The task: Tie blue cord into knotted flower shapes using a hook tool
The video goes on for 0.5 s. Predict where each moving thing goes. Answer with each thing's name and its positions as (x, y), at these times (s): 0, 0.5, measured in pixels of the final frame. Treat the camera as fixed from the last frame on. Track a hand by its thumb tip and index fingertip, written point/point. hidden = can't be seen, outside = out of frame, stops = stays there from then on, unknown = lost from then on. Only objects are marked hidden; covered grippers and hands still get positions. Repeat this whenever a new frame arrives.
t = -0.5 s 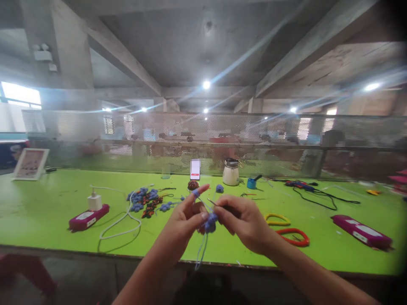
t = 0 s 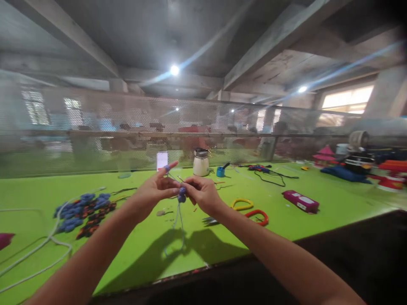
thin metal hook tool: (182, 180) (186, 194)
left hand: (183, 187)/(177, 162) (186, 196)/(180, 173)
right hand: (181, 185)/(182, 188) (188, 199)/(183, 195)

